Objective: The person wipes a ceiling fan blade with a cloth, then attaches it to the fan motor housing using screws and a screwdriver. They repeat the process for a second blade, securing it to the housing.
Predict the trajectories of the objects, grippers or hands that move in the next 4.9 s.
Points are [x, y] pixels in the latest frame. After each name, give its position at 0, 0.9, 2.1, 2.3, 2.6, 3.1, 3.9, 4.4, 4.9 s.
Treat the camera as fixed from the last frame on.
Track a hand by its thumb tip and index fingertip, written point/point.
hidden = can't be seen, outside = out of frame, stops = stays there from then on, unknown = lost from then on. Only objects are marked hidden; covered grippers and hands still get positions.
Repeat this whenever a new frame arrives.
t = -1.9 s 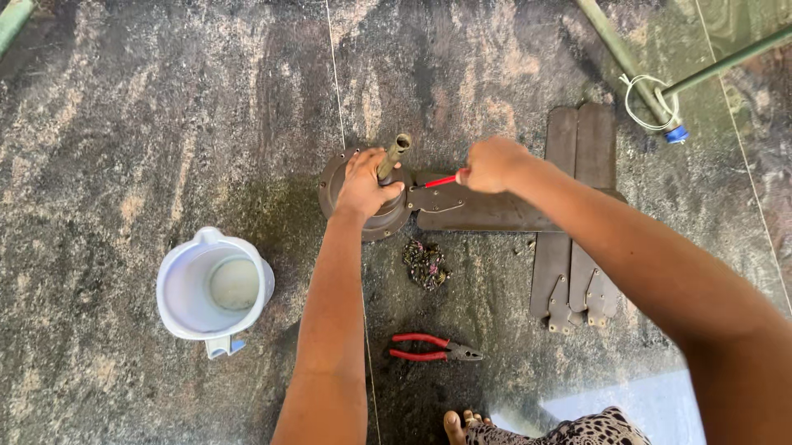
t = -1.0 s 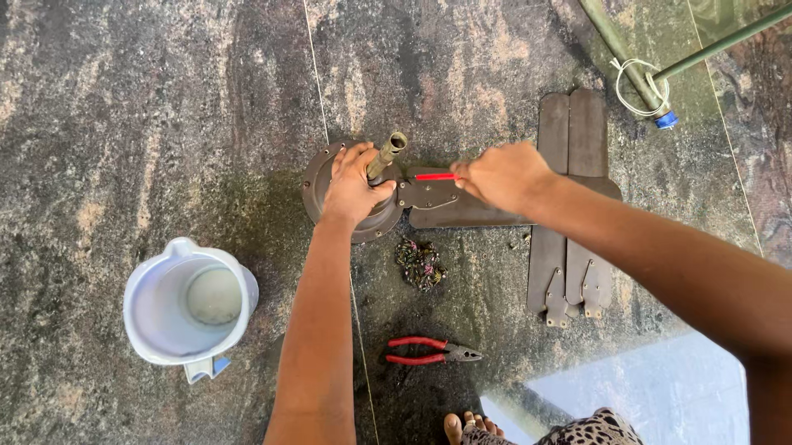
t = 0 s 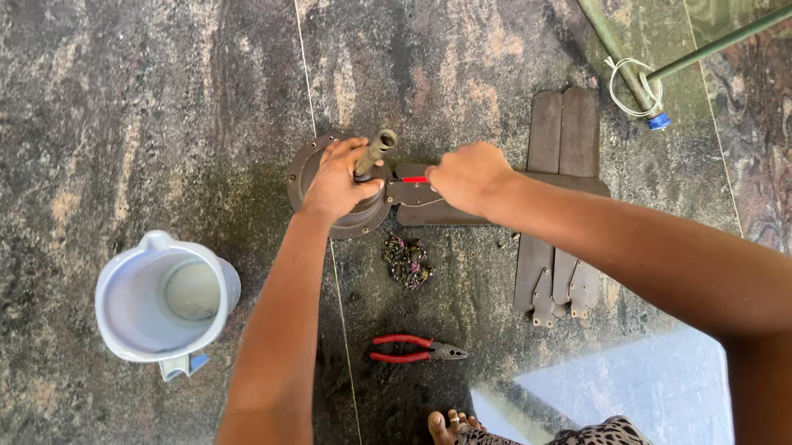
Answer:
red screwdriver: [418, 179] [444, 174] [423, 180] [422, 178] [414, 178] [434, 168] [433, 199] [436, 193] [419, 199]
right hand: [443, 185]/[443, 183] [475, 193]/[468, 182] [451, 190]/[451, 187] [450, 191]/[453, 188] [454, 181]/[452, 184] [442, 172]/[460, 177] [473, 209]/[456, 196] [475, 204]/[454, 192] [459, 216]/[453, 210]

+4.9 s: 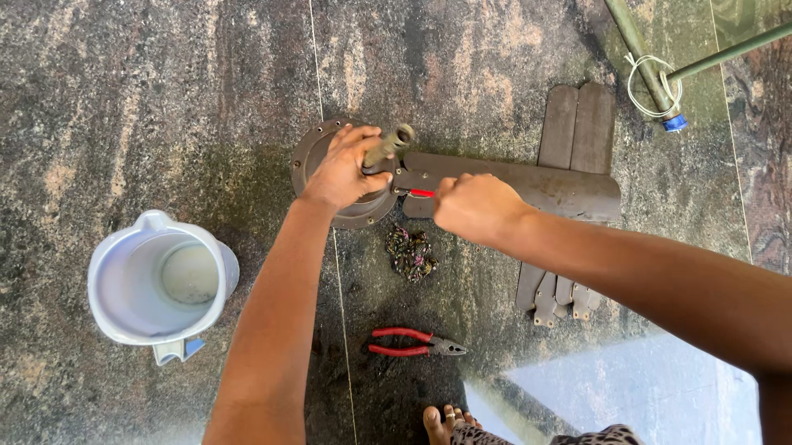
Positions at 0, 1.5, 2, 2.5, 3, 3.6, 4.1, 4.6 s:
red screwdriver: [424, 193] [405, 194] [406, 185] [440, 187] [432, 202] [425, 188] [454, 182] [435, 204]
right hand: [466, 214]/[460, 207] [447, 206]/[445, 207] [423, 180]/[445, 179] [477, 223]/[463, 195] [481, 227]/[451, 199] [434, 190]/[453, 196] [472, 212]/[469, 183] [460, 226]/[453, 210]

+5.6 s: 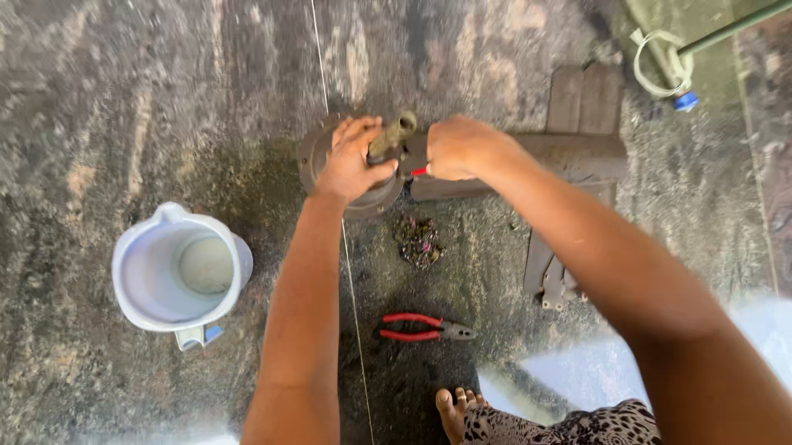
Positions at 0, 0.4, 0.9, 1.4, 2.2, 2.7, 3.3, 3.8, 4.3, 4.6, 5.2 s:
red screwdriver: [420, 172] [440, 182] [447, 157] [443, 160] [440, 160] [439, 150] [445, 199] [445, 198] [449, 184] [452, 175] [453, 178]
right hand: [440, 167]/[449, 170] [454, 183]/[453, 198] [478, 177]/[466, 159] [493, 184]/[463, 164] [485, 171]/[456, 158] [447, 162]/[459, 164] [463, 212]/[455, 205] [466, 213]/[456, 200] [438, 179]/[437, 179] [452, 166]/[451, 190] [475, 203]/[463, 180]

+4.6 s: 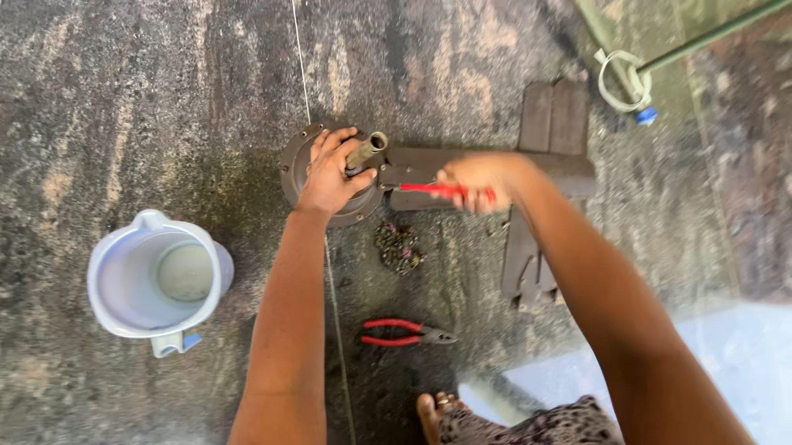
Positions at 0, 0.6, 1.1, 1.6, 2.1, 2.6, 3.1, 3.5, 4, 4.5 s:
red screwdriver: [434, 189] [436, 192] [422, 181] [407, 171] [431, 207] [429, 205] [429, 202] [419, 192] [424, 194] [412, 186]
right hand: [434, 180]/[434, 204] [457, 216]/[446, 194] [460, 205]/[437, 189] [442, 186]/[444, 186] [451, 226]/[446, 208] [459, 230]/[451, 215] [468, 225]/[446, 207] [464, 214]/[447, 202] [470, 220]/[446, 203] [454, 202]/[441, 198]

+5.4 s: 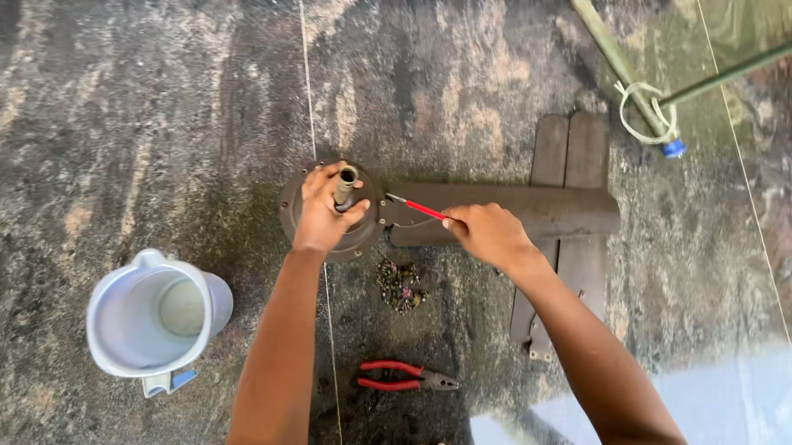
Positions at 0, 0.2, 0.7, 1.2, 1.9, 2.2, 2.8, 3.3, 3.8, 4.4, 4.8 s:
red screwdriver: [428, 211] [424, 220] [401, 200] [434, 232] [432, 293] [438, 282] [448, 256] [445, 286] [437, 292] stops
brown fan blade: [504, 208] [504, 208] [504, 208] [498, 200] [476, 142] [427, 111] [384, 95] [439, 119] [492, 201] stops
left hand: [364, 209]/[356, 188] [364, 208]/[355, 187] [365, 206]/[356, 185] [364, 200]/[353, 177] [362, 194]/[325, 172] [361, 202]/[321, 178] [358, 210]/[328, 177] [345, 225]/[347, 183] [421, 266]/[349, 252] [431, 247]/[421, 210] [433, 247]/[423, 211]
right hand: [447, 224]/[444, 218] [441, 225]/[440, 221] [419, 200]/[430, 201] [447, 231]/[431, 244] [457, 318]/[458, 300] [464, 308]/[465, 292] [457, 290]/[466, 276] [458, 294]/[462, 280] [536, 226]/[557, 196] [549, 241]/[553, 238] [599, 261]/[606, 261]

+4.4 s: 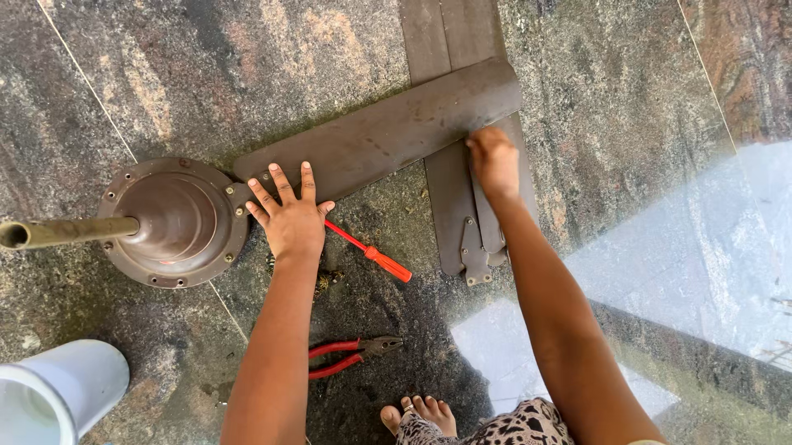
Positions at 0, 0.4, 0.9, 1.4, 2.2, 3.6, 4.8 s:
brown fan motor housing with rod: [173, 222] [173, 222] [173, 222] [171, 233] [164, 239] [179, 216] [179, 216]
brown fan blade: [384, 132] [384, 132] [384, 132] [384, 132] [128, 98] [89, 90] [89, 90]
brown fan blade: [502, 133] [502, 133] [502, 133] [502, 133] [502, 133] [482, 123] [364, 260]
left hand: [331, 202]/[304, 163] [333, 202]/[306, 163] [304, 201]/[284, 176] [176, 253]/[86, 213] [177, 278]/[56, 254] [463, 271]/[439, 235] [236, 261]/[244, 252]
right hand: [472, 141]/[476, 136] [535, 145]/[543, 143] [506, 133]/[510, 129] [362, 163]/[362, 155] [266, 290]/[234, 247] [490, 188]/[536, 162] [359, 267]/[355, 270]

